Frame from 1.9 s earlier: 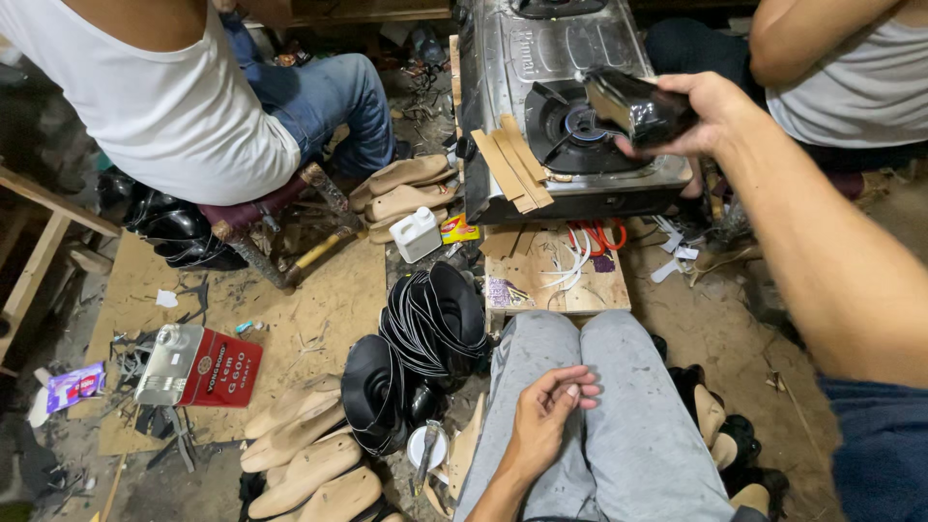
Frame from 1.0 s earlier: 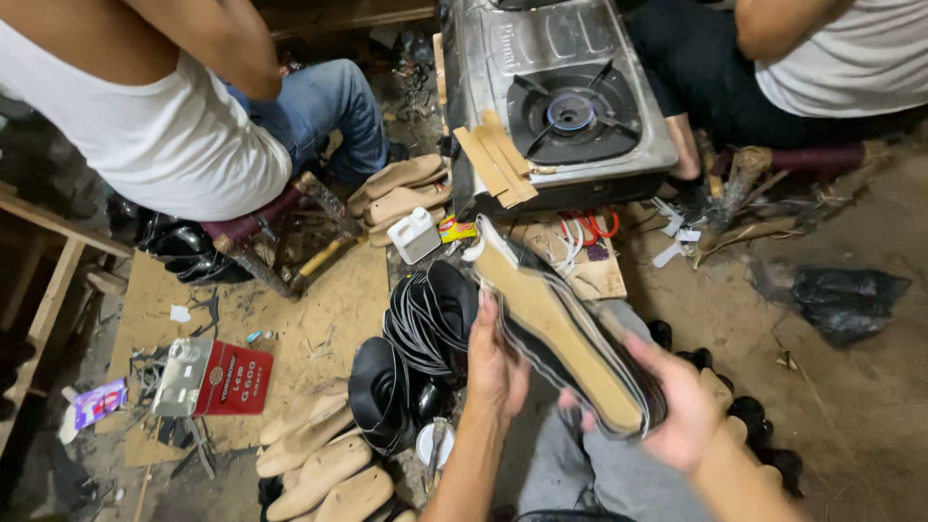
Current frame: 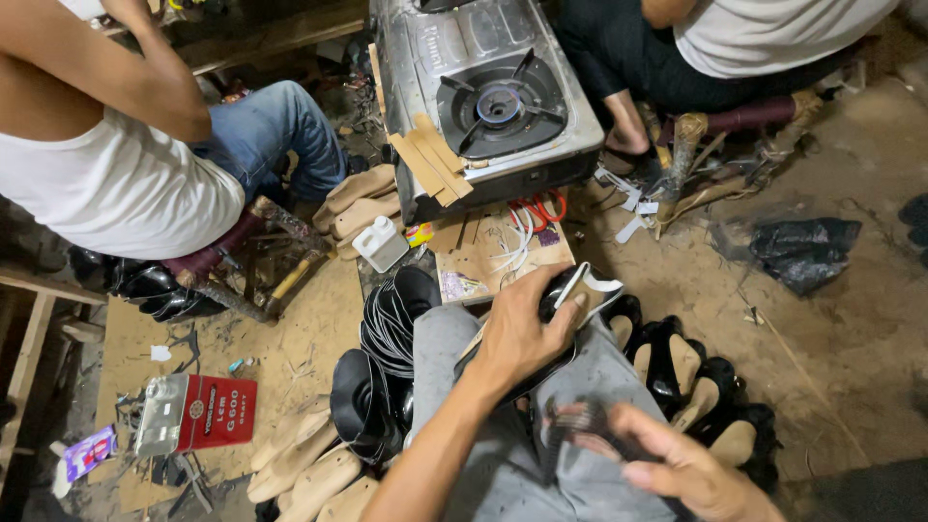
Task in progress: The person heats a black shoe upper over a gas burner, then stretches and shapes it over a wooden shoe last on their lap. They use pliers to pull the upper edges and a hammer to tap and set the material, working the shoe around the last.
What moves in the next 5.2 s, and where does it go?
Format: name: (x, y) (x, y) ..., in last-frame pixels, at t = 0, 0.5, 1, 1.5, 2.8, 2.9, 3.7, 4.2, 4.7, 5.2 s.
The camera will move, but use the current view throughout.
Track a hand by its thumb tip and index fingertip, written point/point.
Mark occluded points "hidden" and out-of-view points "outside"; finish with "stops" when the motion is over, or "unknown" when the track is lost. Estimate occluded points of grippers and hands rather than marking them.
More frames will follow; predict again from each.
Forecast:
black shoe upper on wooden last: (551, 319) (538, 318) (547, 322) (544, 322) (544, 328) (546, 336) (540, 317) (536, 314) (532, 333) (538, 328)
black-handled pliers: (594, 439) (606, 288) (603, 293) (635, 331) (605, 361) (626, 352) (595, 313) (609, 303) (583, 318) (584, 305)
left hand: (577, 299)/(568, 263) (538, 295)/(517, 256) (550, 319)/(536, 276) (548, 317)/(542, 274) (557, 331)/(561, 274) (558, 332)/(564, 276) (560, 317)/(555, 261) (547, 311)/(551, 254) (536, 310)/(541, 257) (539, 302)/(542, 265)
right hand: (627, 474)/(581, 432) (574, 304)/(592, 302) (571, 298)/(589, 289) (601, 332)/(607, 331) (589, 339)/(580, 355) (597, 342)/(597, 361) (588, 329)/(606, 318) (618, 328)/(606, 314) (589, 332)/(595, 314) (593, 324)/(605, 310)

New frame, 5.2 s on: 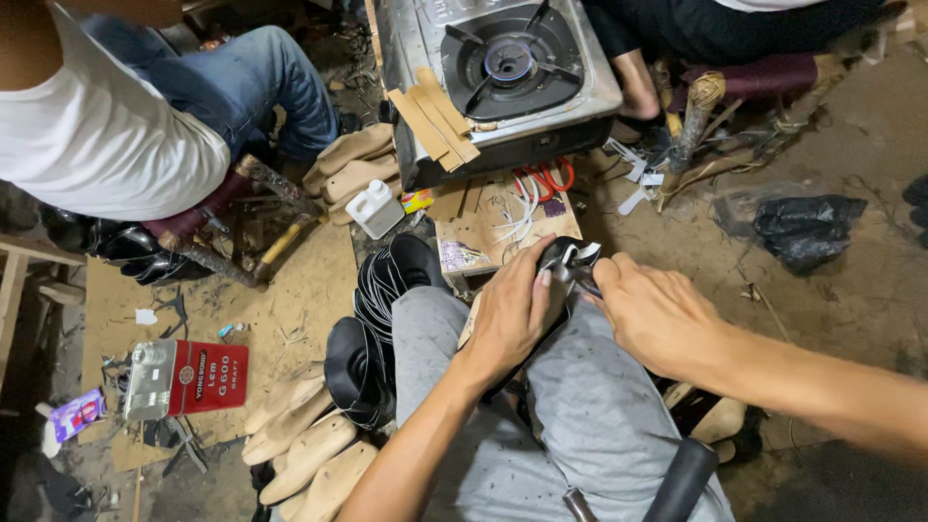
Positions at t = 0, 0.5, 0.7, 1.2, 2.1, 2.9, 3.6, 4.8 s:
black shoe upper on wooden last: (542, 302) (543, 304) (539, 313) (537, 317) (539, 318) (534, 330) (533, 338) (563, 369)
black-handled pliers: (589, 278) (587, 281) (585, 284) (583, 292) (589, 284) (593, 302) (593, 318) (599, 506)
black-handled metal hammer: (680, 484) (680, 484) (680, 484) (680, 484) (680, 484) (680, 484) (680, 484) (668, 327)
left hand: (545, 275)/(549, 236) (543, 269)/(547, 240) (547, 265)/(554, 240) (545, 266)/(557, 243) (546, 269)/(556, 249) (553, 266)/(574, 252) (563, 285)/(580, 267) (554, 308)/(562, 287)
right hand: (598, 298)/(611, 284) (606, 302)/(617, 290) (605, 303)/(608, 293) (586, 307)/(606, 298) (595, 310)/(615, 302) (582, 321)/(600, 303) (588, 338)/(593, 315) (665, 391)/(668, 353)

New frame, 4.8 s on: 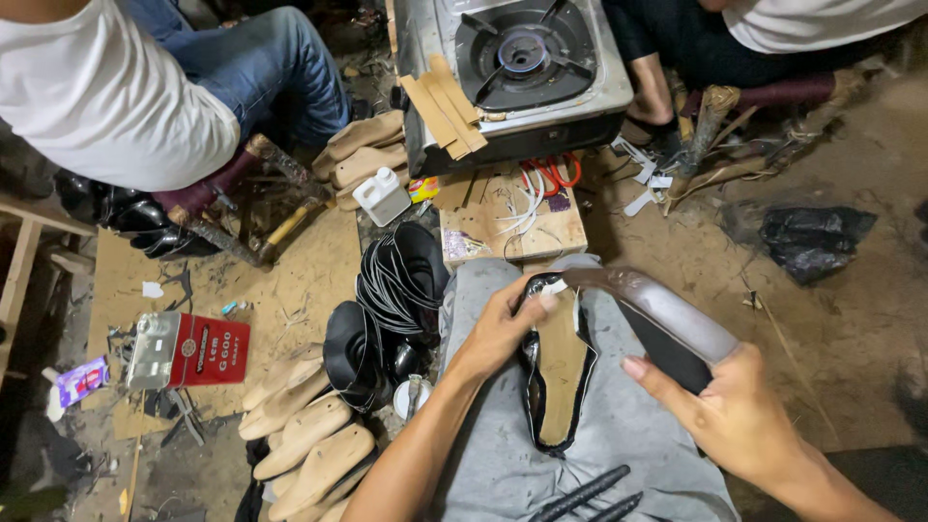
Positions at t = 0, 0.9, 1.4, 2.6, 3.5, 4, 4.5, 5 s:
black shoe upper on wooden last: (557, 362) (561, 371) (563, 378) (564, 382) (560, 382) (564, 385) (559, 384) (532, 290)
black-handled metal hammer: (664, 326) (687, 343) (596, 297) (585, 348) (592, 340) (596, 295) (631, 295) (710, 272)
left hand: (552, 302)/(562, 282) (569, 314)/(562, 287) (570, 311)/(560, 278) (504, 262)/(570, 275) (499, 263)/(568, 275) (564, 305)/(564, 273) (555, 301)/(555, 274) (554, 285)/(537, 235)
right hand: (657, 390)/(663, 353) (617, 341)/(625, 332) (583, 324)/(605, 313) (593, 376)/(604, 346) (595, 371)/(608, 350) (590, 331)/(614, 320) (612, 331)/(618, 300) (693, 336)/(696, 311)

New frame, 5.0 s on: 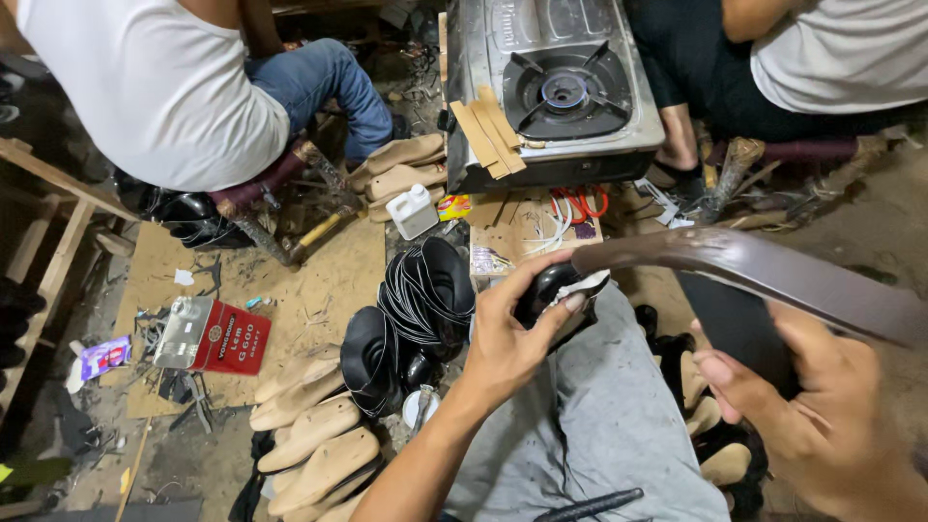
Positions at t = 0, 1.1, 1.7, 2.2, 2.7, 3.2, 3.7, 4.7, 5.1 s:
black shoe upper on wooden last: (560, 302) (532, 326) (628, 147) (604, 63) (605, 74) (550, 302) (544, 365) (563, 374) (557, 376)
black-handled pliers: (590, 507) (590, 507) (590, 507) (590, 507) (590, 507) (590, 507) (590, 507) (641, 321) (616, 315)
black-handled metal hammer: (732, 297) hidden hidden hidden hidden hidden hidden (723, 504) (723, 504)
left hand: (581, 299)/(569, 251) (489, 258)/(519, 244) (542, 347)/(554, 327) (532, 349)/(546, 334) (534, 352)/(548, 338) (524, 300)/(535, 284) (491, 294)/(533, 274) (552, 333)/(547, 290) (558, 330)/(553, 294)
right hand: (712, 360)/(716, 337) (679, 414)/(680, 387) (640, 154)/(634, 135) (630, 72)/(599, 63) (615, 101)/(622, 56) (548, 400)/(584, 327) (610, 406)/(576, 387) (583, 347)/(618, 339) (580, 332)/(605, 327)

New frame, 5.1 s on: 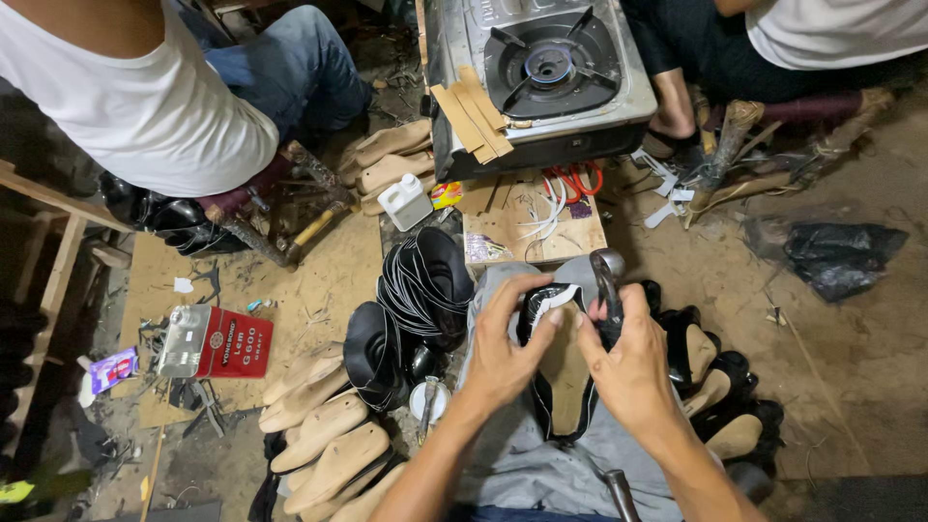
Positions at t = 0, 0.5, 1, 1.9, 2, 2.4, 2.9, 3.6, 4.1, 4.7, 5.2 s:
black shoe upper on wooden last: (558, 362) (563, 369) (539, 288) (542, 277) (541, 275) (551, 269) (530, 259) (538, 267) (542, 275) (543, 282) (533, 274)
black-handled pliers: (609, 302) (613, 301) (665, 331) (603, 290) (579, 291) (609, 283) (555, 252) (558, 263) (569, 274) (583, 283) (570, 303)
left hand: (556, 315)/(549, 279) (560, 311)/(552, 296) (553, 297)/(534, 252) (555, 282)/(547, 232) (547, 273)/(541, 222) (558, 265)/(547, 226) (539, 253)/(498, 197) (550, 266)/(537, 221) (527, 255)/(528, 202) (526, 269)/(501, 197) (515, 255)/(507, 188)
right hand: (579, 316)/(605, 309) (582, 322)/(607, 314) (643, 336)/(645, 333) (578, 315)/(595, 320) (552, 299)/(567, 304) (581, 301)/(594, 306) (555, 278)/(576, 266) (574, 293)/(595, 270) (599, 311)/(598, 293) (589, 312)/(602, 287) (584, 340)/(585, 317)

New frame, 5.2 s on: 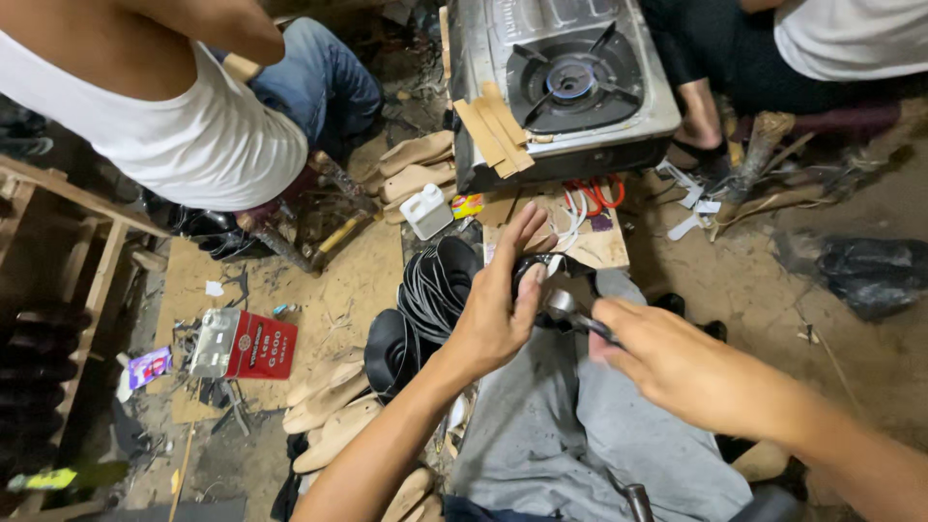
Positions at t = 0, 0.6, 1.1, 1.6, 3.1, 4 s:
black shoe upper on wooden last: (551, 290) (538, 301) (561, 310) (545, 310) (545, 327) (556, 325)
black-handled pliers: (587, 323) (570, 263) (601, 349) (572, 326) (561, 311) (575, 349)
left hand: (533, 271)/(527, 204) (526, 296)/(520, 224) (539, 309)/(533, 236) (537, 300)/(534, 240) (542, 326)/(531, 260) (534, 336)/(512, 259)
right hand: (602, 356)/(603, 333) (562, 287)/(578, 268) (595, 380)/(586, 359) (558, 343)/(580, 322) (561, 326)/(578, 302) (596, 396)/(608, 370)

